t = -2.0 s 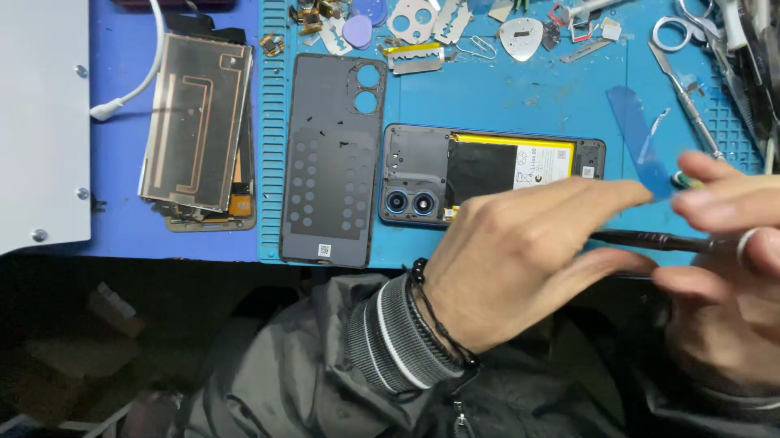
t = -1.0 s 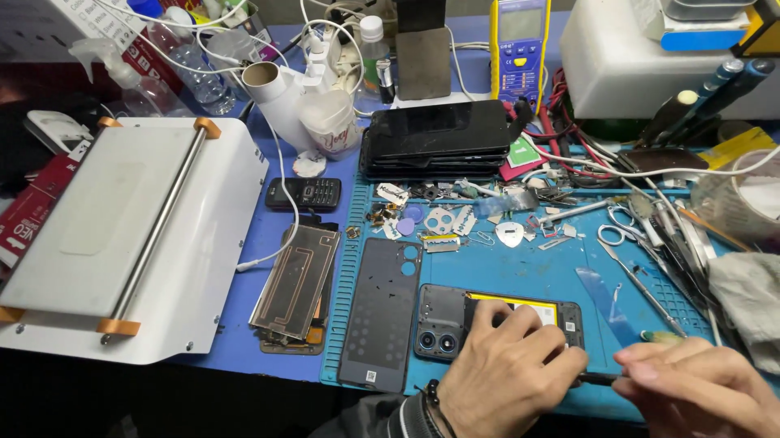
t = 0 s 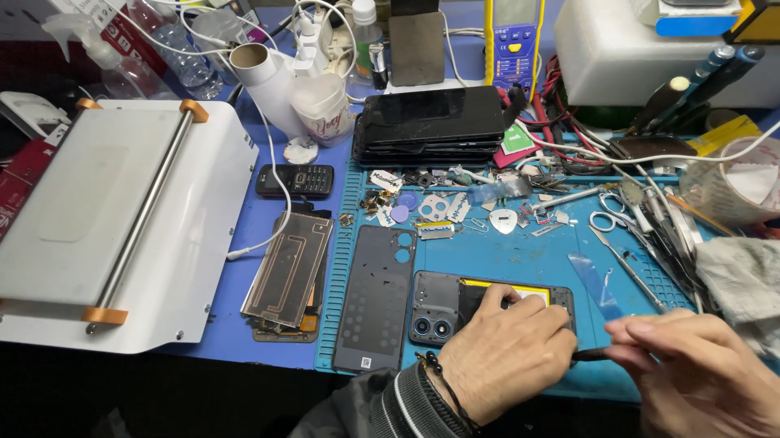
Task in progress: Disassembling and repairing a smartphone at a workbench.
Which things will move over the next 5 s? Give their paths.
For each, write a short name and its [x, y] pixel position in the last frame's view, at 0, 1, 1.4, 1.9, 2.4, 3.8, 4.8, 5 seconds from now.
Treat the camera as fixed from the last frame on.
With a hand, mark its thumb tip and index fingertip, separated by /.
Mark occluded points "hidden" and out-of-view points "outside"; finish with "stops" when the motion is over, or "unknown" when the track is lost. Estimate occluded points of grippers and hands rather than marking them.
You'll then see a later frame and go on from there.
black precision screwdriver: [595, 354] [660, 323] [647, 324] [670, 327] hidden [679, 322] [623, 318] [618, 317]
opened smartphone with exposed battery: [491, 314] [488, 314] [489, 320] [501, 313] [501, 313] [517, 348] [504, 343] [507, 346]
left hand: [556, 345]/[553, 345] [558, 339]/[550, 344] [562, 345]/[552, 347] [386, 262]/[382, 257] [375, 267]/[371, 267] [578, 401]/[556, 306] [630, 331]/[602, 312] [624, 339]/[617, 299]
right hand: [613, 366]/[635, 327] [705, 306]/[738, 269] [683, 305]/[718, 271] [721, 298]/[698, 277] unknown

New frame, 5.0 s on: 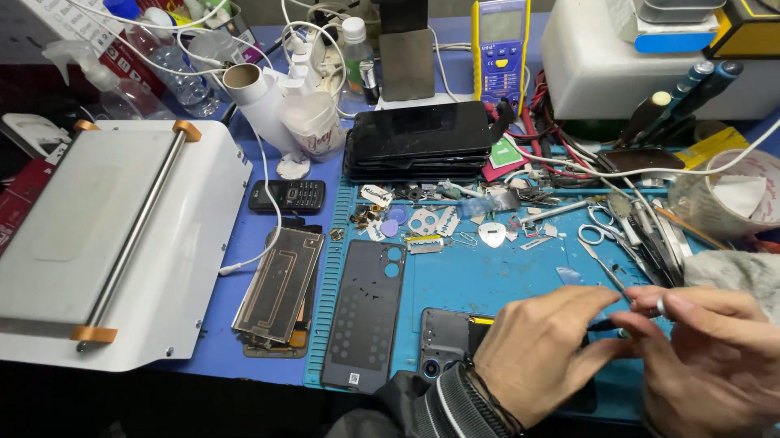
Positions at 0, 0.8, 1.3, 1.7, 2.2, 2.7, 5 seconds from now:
black precision screwdriver: [609, 324] [616, 314] [618, 314] [624, 313] [622, 319] [622, 307] [688, 336]
left hand: [615, 347]/[608, 307] [569, 326]/[575, 323] [563, 329]/[571, 326] [570, 329]/[574, 326] [572, 322]/[575, 322] [573, 322]/[575, 317] [369, 286]/[362, 272]
right hand: [625, 321]/[690, 302] [645, 309]/[681, 295] [648, 315]/[680, 293] [645, 308]/[655, 279] [642, 307]/[666, 285] [652, 302]/[658, 267] [728, 342]/[695, 315]

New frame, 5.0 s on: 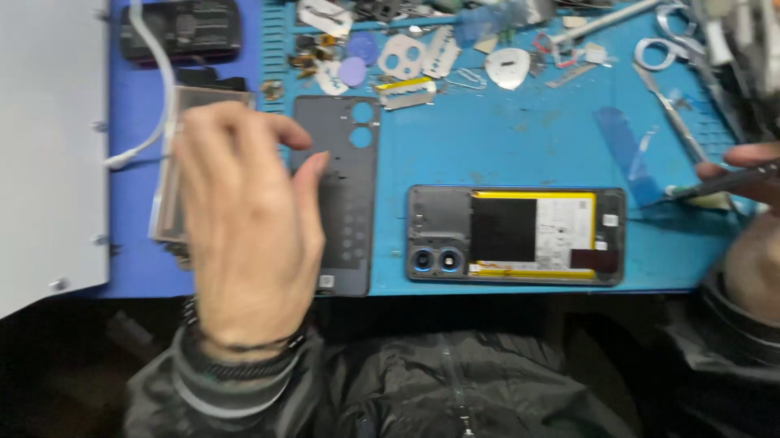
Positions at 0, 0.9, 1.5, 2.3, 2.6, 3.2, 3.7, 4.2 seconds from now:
black precision screwdriver: [729, 183] [715, 180] [713, 162] [682, 173] [678, 172] [682, 177] [674, 177] [701, 157]
left hand: [311, 160]/[293, 140] [597, 253]/[590, 174] [603, 288]/[601, 173] [682, 189]/[656, 165] [622, 199]/[647, 145] [589, 195]/[602, 186] [610, 188]/[609, 191] [593, 185]/[601, 180]
right hand: outside/[747, 155] [756, 149]/[753, 144] [734, 171]/outside [716, 165]/outside [721, 143]/outside [697, 182]/outside [698, 158]/[769, 122] [752, 143]/outside

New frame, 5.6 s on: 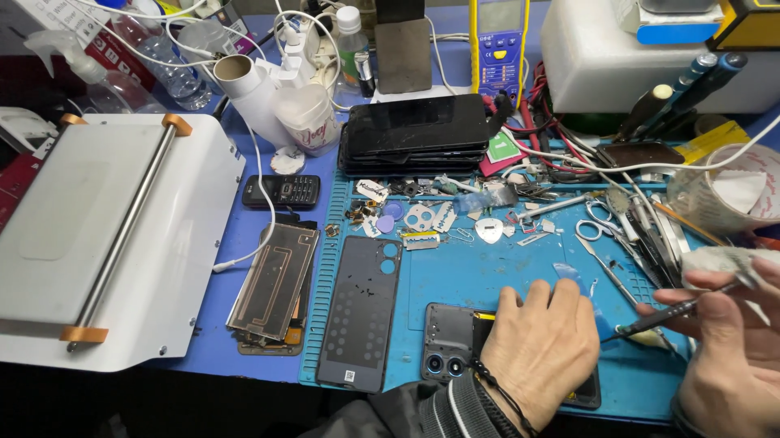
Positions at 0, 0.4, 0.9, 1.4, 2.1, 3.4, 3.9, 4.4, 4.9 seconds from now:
black precision screwdriver: [668, 314] [664, 312] hidden hidden [752, 347] [574, 351] [557, 346] [519, 346] [511, 334]
left hand: [575, 316]/[570, 323] [563, 318]/[565, 323] [348, 293]/[348, 288] [359, 292]/[353, 288] [368, 292]/[360, 286] [464, 399]/[458, 317] [465, 390]/[458, 307] [502, 369]/[515, 333] [493, 364]/[511, 333]

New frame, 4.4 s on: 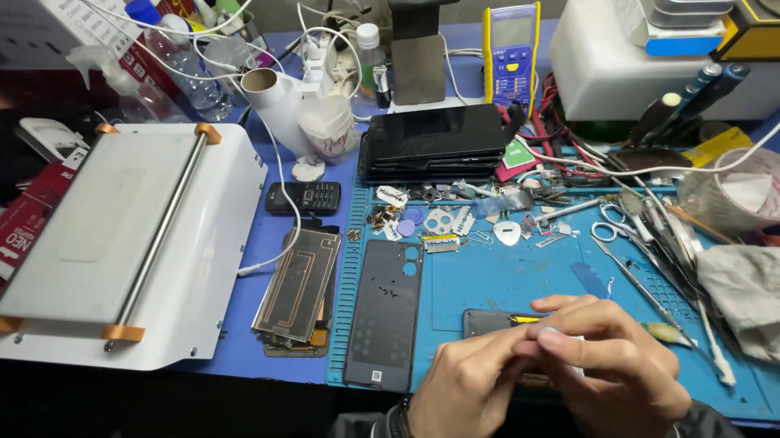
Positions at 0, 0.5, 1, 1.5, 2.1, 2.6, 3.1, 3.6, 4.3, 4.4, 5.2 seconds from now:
black precision screwdriver: [542, 338] [533, 327] [524, 335] [532, 334] [527, 344] [534, 330] [528, 339] [533, 329] [540, 326] [556, 326] [625, 334]
left hand: [525, 362]/[539, 325] [516, 357]/[533, 325] [526, 356]/[538, 322] [503, 346]/[508, 321] [493, 342]/[498, 344] [492, 344]/[496, 340] [490, 344]/[494, 343] [492, 346]/[494, 341] [496, 341]/[496, 339] [497, 341]/[496, 341] [501, 335]/[494, 339]
right hand: [523, 353]/[546, 343] [530, 348]/[552, 333] [541, 340]/[557, 324] [550, 335]/[554, 315] [546, 352]/[559, 331] [558, 337]/[551, 296] [540, 341]/[550, 313] [549, 332]/[548, 296] [561, 334]/[577, 295] [583, 329]/[615, 291] [654, 321]/[718, 284]

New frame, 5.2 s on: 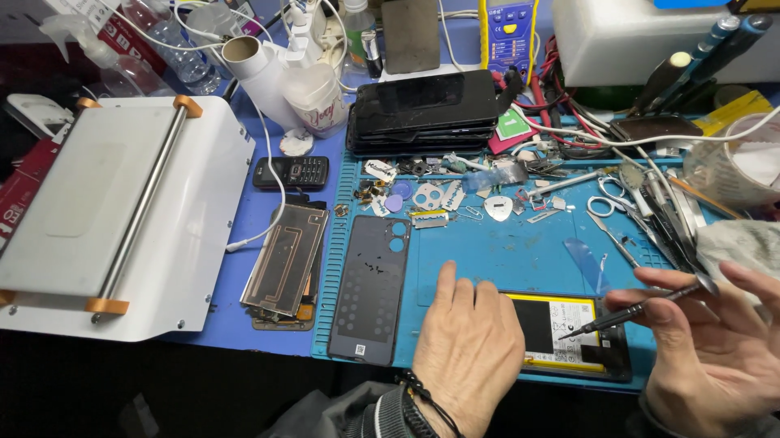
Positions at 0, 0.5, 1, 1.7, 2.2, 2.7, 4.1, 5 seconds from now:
black precision screwdriver: [628, 314] [654, 327] [660, 325] [580, 287] [541, 280] [515, 289] [509, 284] [525, 276]
opened smartphone with exposed battery: [537, 335] [556, 341] [556, 341] [556, 341] [548, 337] [529, 339] stops
left hand: [499, 315]/[492, 319] [383, 290]/[396, 278] [361, 279]/[363, 279] [405, 287]/[406, 263] [513, 314]/[512, 262] [517, 299]/[496, 272] [483, 300]/[487, 299] [492, 295]/[490, 298]
right hand: [659, 300]/[729, 261] [714, 333]/[674, 295] [705, 360]/[674, 297] [596, 270]/[600, 268] [548, 301]/[580, 268] [514, 296]/[538, 271] [517, 277]/[496, 219] [532, 284]/[536, 244]

